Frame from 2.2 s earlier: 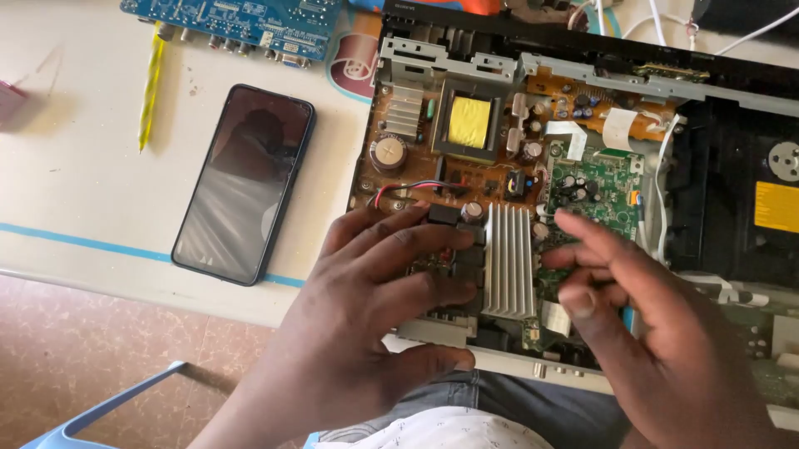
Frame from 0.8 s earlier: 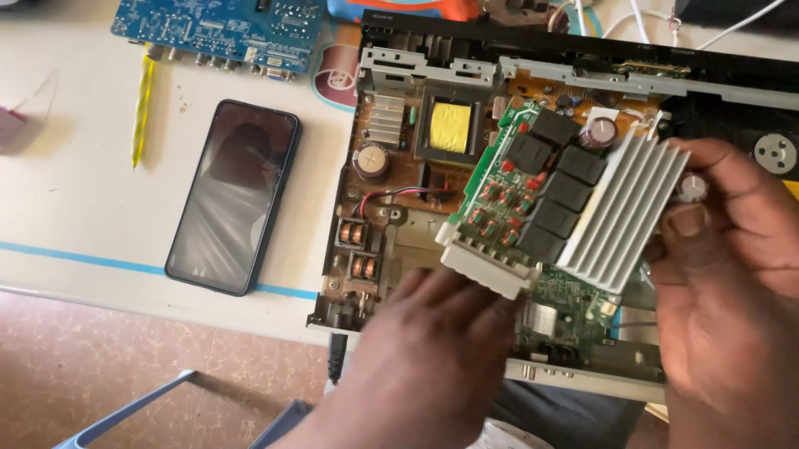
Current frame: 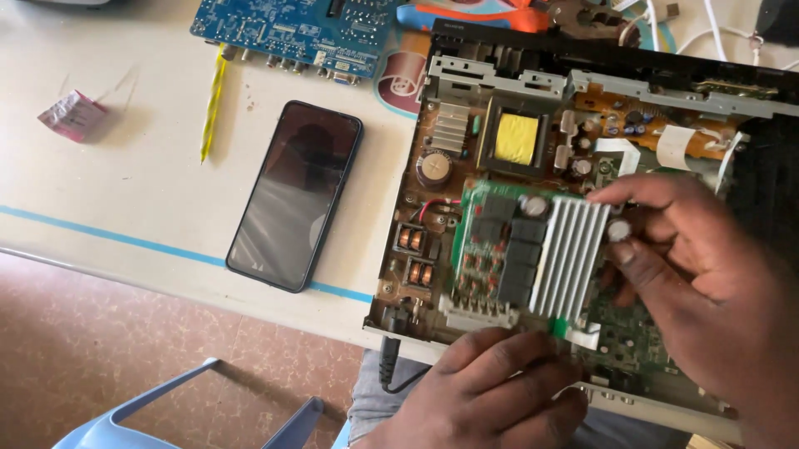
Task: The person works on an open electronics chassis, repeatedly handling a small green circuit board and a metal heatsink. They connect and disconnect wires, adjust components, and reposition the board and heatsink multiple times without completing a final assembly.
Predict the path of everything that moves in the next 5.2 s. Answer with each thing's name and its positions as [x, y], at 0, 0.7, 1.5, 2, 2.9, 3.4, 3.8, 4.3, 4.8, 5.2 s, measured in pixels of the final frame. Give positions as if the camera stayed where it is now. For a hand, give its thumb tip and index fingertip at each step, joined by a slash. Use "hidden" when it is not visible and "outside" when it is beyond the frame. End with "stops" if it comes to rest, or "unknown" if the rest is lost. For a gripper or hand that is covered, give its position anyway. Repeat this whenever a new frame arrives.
small green circuit board with silver heatsink: [531, 259] [525, 254] [533, 250] [530, 250] [550, 252] [544, 273] [549, 280] [548, 281] [546, 278] [539, 275]
short white ribbon cable with green tip: [631, 332] [631, 332] [608, 328] [621, 338] [606, 333] [605, 333] [604, 333] [601, 332] [594, 331] [589, 327]
left hand: [570, 420]/[579, 401] [569, 342]/[617, 195] [556, 309]/[600, 183] [548, 310]/[596, 192] [548, 305]/[628, 226] [554, 344]/[610, 245] [563, 323]/[615, 250] [551, 286]/[607, 246] [557, 259]/[589, 233] [543, 274]/[578, 232]
right hand: [618, 258]/[602, 208] [614, 261]/[592, 190] [585, 354]/[591, 310] [615, 348]/[594, 340] [631, 351]/[611, 343] [635, 346]/[611, 332] [629, 348]/[614, 338] [632, 347]/[617, 339] [632, 350]/[604, 334] [625, 348]/[587, 329]

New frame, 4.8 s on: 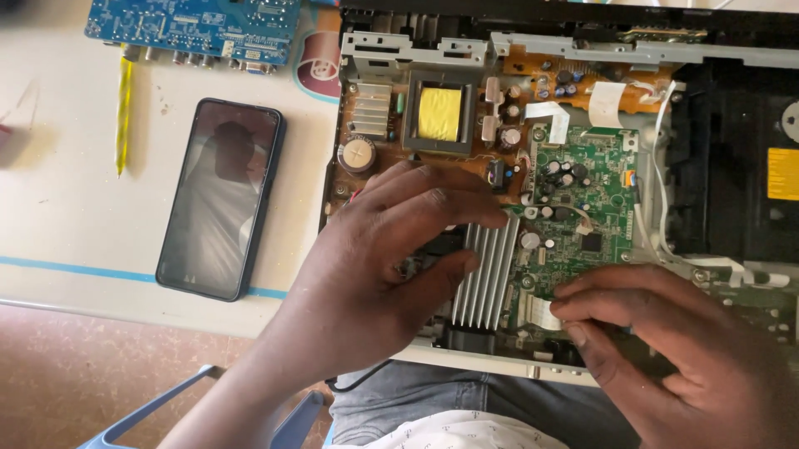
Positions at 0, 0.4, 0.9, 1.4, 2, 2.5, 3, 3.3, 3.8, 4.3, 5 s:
small green circuit board with silver heatsink: [462, 272] [457, 269] [462, 271] [453, 271] [460, 271] [458, 271] [448, 268] [443, 264] [445, 261] [441, 267] [568, 211]
red, white and black wire bundle: [357, 195] [357, 195] [357, 195] [357, 195] [357, 195] [373, 190] [389, 186] [383, 187] [391, 186] [379, 188] [389, 185]
left hand: [474, 251]/[500, 221] [464, 267]/[491, 220] [490, 294]/[529, 222] [477, 267]/[505, 217] [479, 251]/[515, 205] [433, 239]/[492, 202] [368, 278]/[383, 220] [365, 248]/[380, 227] [378, 240]/[380, 230] [353, 269]/[363, 218] [361, 266]/[366, 201]
right hand: [577, 329]/[550, 315] [575, 325]/[537, 310] [578, 341]/[528, 342] [558, 345]/[526, 330] [540, 341]/[509, 344] [556, 285]/[544, 201] [474, 354]/[478, 187] [489, 312]/[474, 196] [486, 333]/[474, 197] [484, 321]/[473, 201] [658, 208]/[662, 147]

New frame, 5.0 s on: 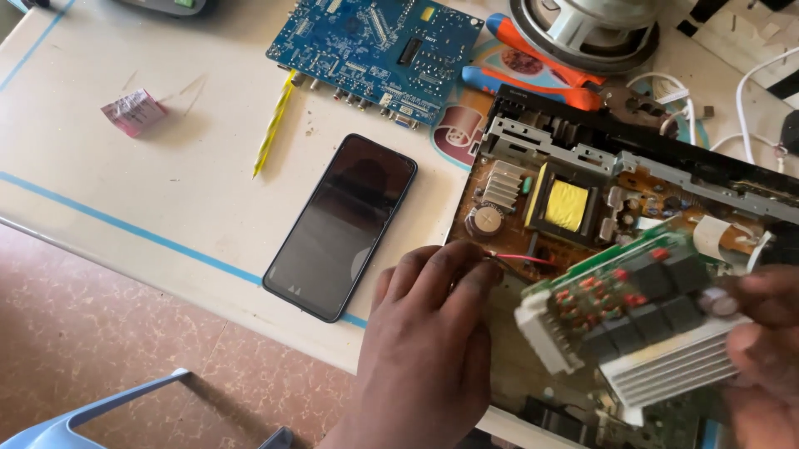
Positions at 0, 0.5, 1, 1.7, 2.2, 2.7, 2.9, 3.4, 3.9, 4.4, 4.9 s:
small green circuit board with silver heatsink: [637, 318] [730, 313] [622, 330] [555, 326] [546, 343] [538, 331] [545, 337] [558, 335] [567, 336] [556, 341] [548, 342]
red, white and black wire bundle: [514, 258] [547, 274] [540, 265] [529, 251] [525, 264] [535, 258] [540, 260] [545, 259] [549, 259] [549, 257] [541, 256]
left hand: [484, 326]/[503, 268] [498, 277]/[517, 276] [518, 261]/[521, 256] [489, 269]/[506, 273] [488, 291]/[513, 255] [487, 274]/[520, 250] [493, 278]/[528, 252] [521, 319]/[527, 247] [525, 335]/[531, 254] [532, 318]/[535, 260] [525, 319]/[531, 273]
right hand: [734, 340]/[739, 285] outside/[786, 264] [733, 325]/[714, 302] [608, 292]/[607, 273] [606, 279]/[578, 272] [609, 283]/[582, 273] [577, 309]/[575, 287] [604, 287]/[594, 278] [608, 295]/[587, 279] [594, 314]/[582, 285] [573, 330]/[572, 277]

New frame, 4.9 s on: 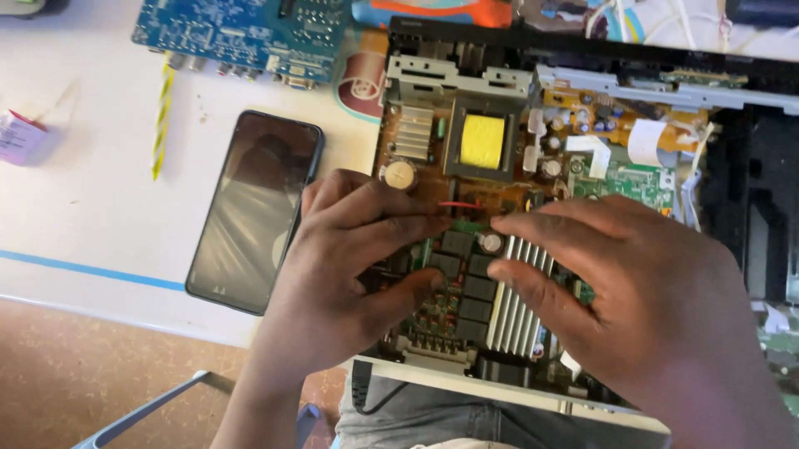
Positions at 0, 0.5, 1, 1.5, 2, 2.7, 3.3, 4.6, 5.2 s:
small green circuit board with silver heatsink: [477, 293] [476, 295] [475, 293] [475, 295] [500, 297] [486, 298] [481, 293] [483, 292] [485, 298]
red, white and black wire bundle: [456, 205] [449, 204] [442, 208] [435, 212] [438, 213] [446, 209] [453, 205] [456, 207] [461, 203]
left hand: [446, 275]/[446, 226] [413, 251]/[439, 240] [372, 242]/[419, 220] [374, 242]/[412, 227] [405, 230]/[417, 203] [421, 203]/[402, 220] [416, 211]/[427, 202] [417, 205]/[424, 209] [427, 210]/[432, 199]
right hand: [502, 275]/[500, 219] [502, 363]/[500, 221] [508, 357]/[497, 231] [499, 356]/[503, 217] [538, 309]/[523, 233] [553, 293]/[519, 229] [556, 289]/[516, 241] [561, 289]/[516, 240] [566, 290]/[517, 247]

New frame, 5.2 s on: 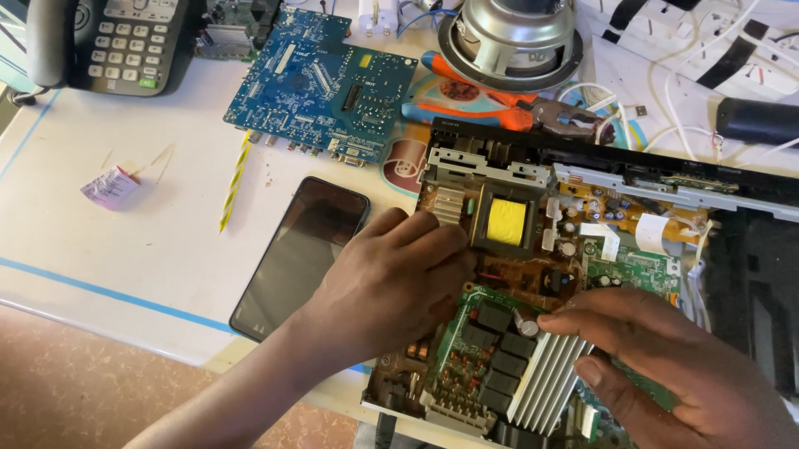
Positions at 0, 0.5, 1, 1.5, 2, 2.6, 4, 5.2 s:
small green circuit board with silver heatsink: [507, 365] [505, 362] [503, 357] [495, 355] [491, 354] [485, 357] [485, 375] [495, 355]
red, white and black wire bundle: [489, 276] [483, 272] [482, 269] [489, 279] [480, 275] [476, 279] [465, 291] [475, 280]
left hand: [458, 278]/[464, 270] [470, 258]/[469, 257] [468, 258]/[469, 256] [441, 267]/[465, 278] [424, 276]/[439, 285] [429, 273]/[444, 282] [427, 284]/[441, 293] [423, 276]/[459, 270]
right hand: [585, 365]/[538, 319] [568, 336]/[532, 311] [500, 415]/[507, 277] [515, 375]/[505, 283] [508, 365]/[497, 280] [523, 334]/[511, 295] [522, 334]/[498, 287] [530, 344]/[500, 297]

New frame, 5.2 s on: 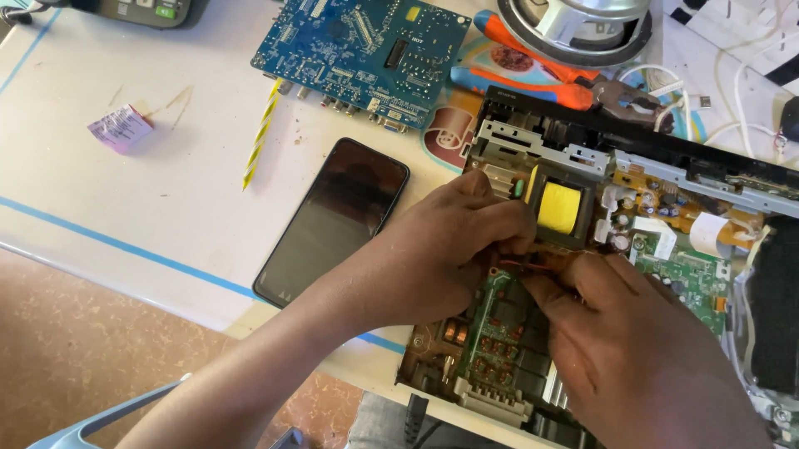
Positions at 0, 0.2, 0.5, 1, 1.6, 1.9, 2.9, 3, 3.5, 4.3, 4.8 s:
small green circuit board with silver heatsink: [531, 343] [533, 344] [538, 343] [535, 337] [540, 339] [540, 339] [557, 340] stops
short white ribbon cable with green tip: hidden hidden hidden hidden hidden [627, 416] [627, 416] [627, 416] [627, 416] [614, 406] [632, 429]
red, white and black wire bundle: [522, 264] [523, 264] [524, 262] [516, 258] [534, 261] [535, 258] [553, 262] [554, 262] [554, 266] hidden hidden
left hand: [463, 255]/[508, 253] [487, 247]/[515, 259] [468, 257]/[513, 256] [463, 257]/[500, 252] [478, 264]/[488, 277] [481, 265]/[493, 281] [527, 316]/[545, 283] [528, 317]/[541, 282] [533, 325]/[541, 280] [531, 334]/[575, 287] [522, 317]/[583, 282]
right hand: [559, 333]/[531, 284] [569, 336]/[534, 277] [567, 347]/[537, 290] [570, 335]/[539, 290] [626, 377]/[588, 295] [712, 361]/[660, 346] [711, 376]/[656, 334] [708, 371]/[655, 337] [690, 402]/[631, 380] [634, 448]/[623, 419] [630, 444]/[611, 425]

